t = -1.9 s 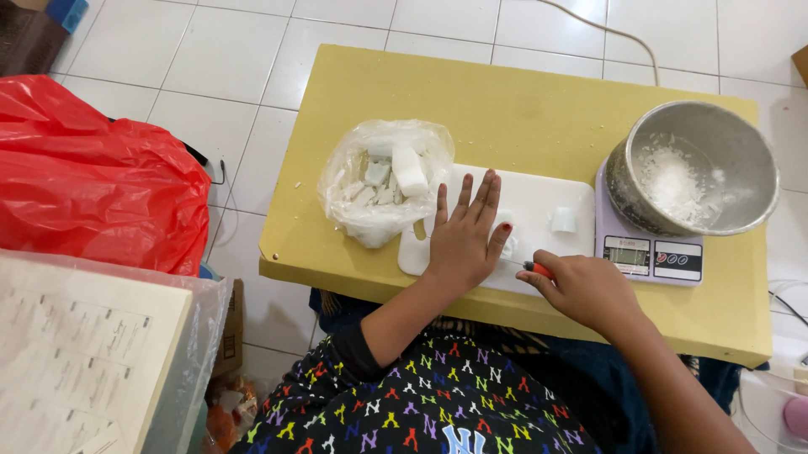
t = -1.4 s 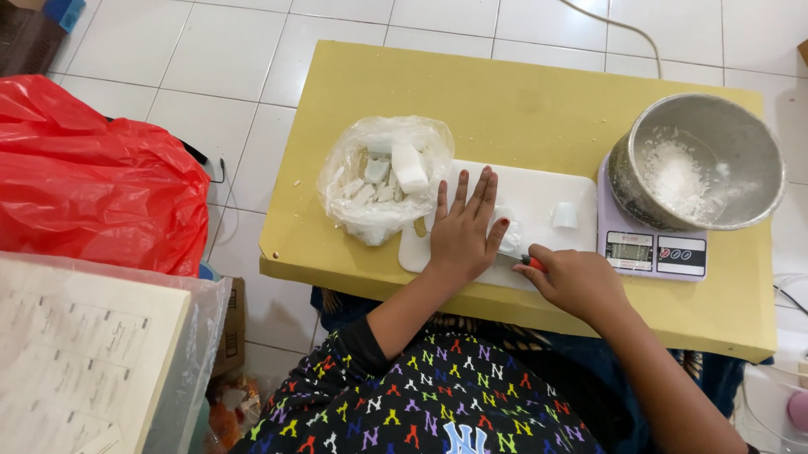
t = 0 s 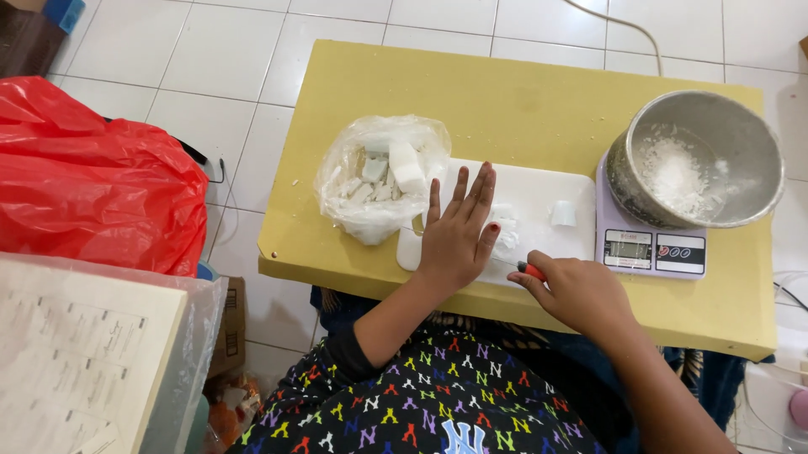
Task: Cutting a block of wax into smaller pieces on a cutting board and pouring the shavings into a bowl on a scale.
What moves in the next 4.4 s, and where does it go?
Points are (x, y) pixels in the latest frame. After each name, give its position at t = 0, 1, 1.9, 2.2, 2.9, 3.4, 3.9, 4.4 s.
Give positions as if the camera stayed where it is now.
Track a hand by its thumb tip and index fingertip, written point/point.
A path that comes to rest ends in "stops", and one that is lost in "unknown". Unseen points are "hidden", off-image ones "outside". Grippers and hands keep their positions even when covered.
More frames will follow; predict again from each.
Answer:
red-handled knife: (505, 262) (506, 251) (503, 257) (504, 251) (504, 248) (505, 265) (513, 242) (513, 240)
left hand: (500, 225)/(495, 175) (500, 215)/(494, 170) (506, 216)/(497, 170) (501, 210)/(493, 167) (500, 207)/(491, 164) (500, 226)/(495, 179) (511, 206)/(502, 160) (506, 196)/(493, 156)
right hand: (517, 276)/(538, 279) (520, 263)/(537, 268) (512, 270)/(532, 277) (515, 262)/(534, 271) (514, 260)/(531, 263) (515, 276)/(534, 282) (530, 237)/(541, 256) (531, 227)/(540, 251)

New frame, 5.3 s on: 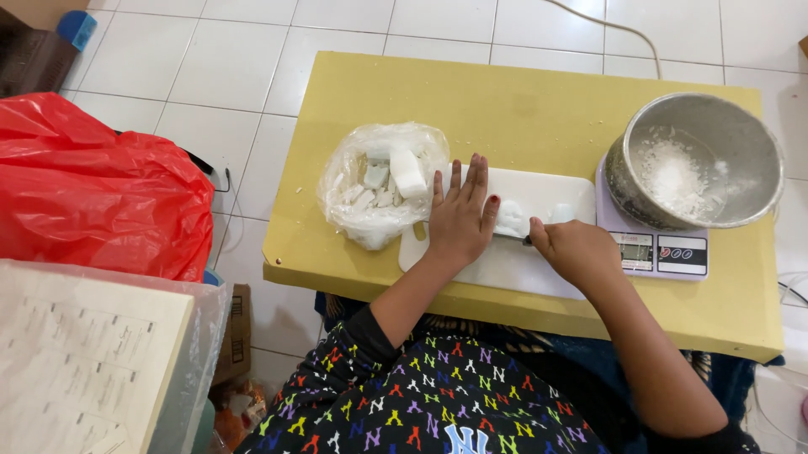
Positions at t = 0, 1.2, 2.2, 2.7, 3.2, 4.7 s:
red-handled knife: (513, 237) (536, 232) (531, 240) (531, 239) (514, 258) (516, 242)
small pale wax chunk: (562, 213) (562, 213) hidden hidden (497, 204) hidden
left hand: (499, 198)/(486, 162) (393, 198)/(394, 148) (565, 211)/(570, 193) (568, 211)/(576, 193) (504, 212)/(502, 189) (507, 201)/(508, 168)
right hand: (535, 222)/(544, 244) (577, 233)/(579, 275) (553, 234)/(553, 264) (551, 235)/(553, 267) (538, 247)/(544, 285) (544, 232)/(552, 264)

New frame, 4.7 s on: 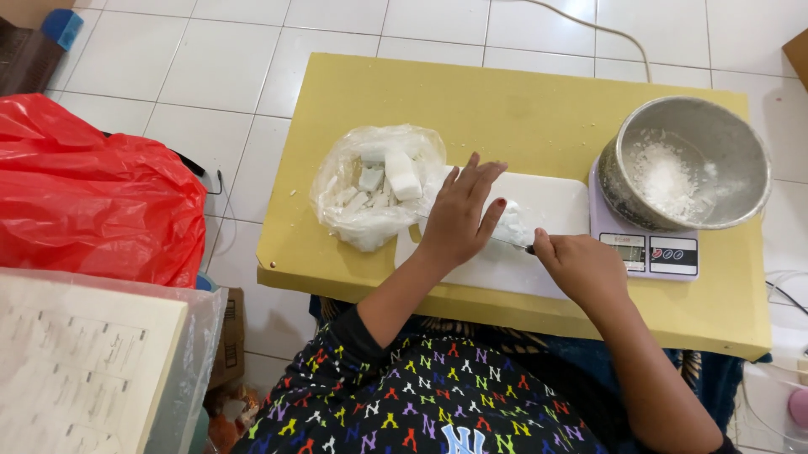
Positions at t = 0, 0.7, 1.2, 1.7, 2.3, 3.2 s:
red-handled knife: (513, 243) (514, 242) (511, 242) (506, 269) (513, 252) (511, 250)
left hand: (504, 202)/(504, 169) (516, 199)/(490, 170) (510, 197)/(486, 166) (506, 222)/(483, 185) (516, 208)/(494, 171) (517, 205)/(501, 173)
right hand: (540, 233)/(548, 265) (546, 232)/(550, 260) (539, 234)/(546, 259) (532, 257)/(541, 288) (537, 244)/(544, 270) (542, 247)/(544, 273)

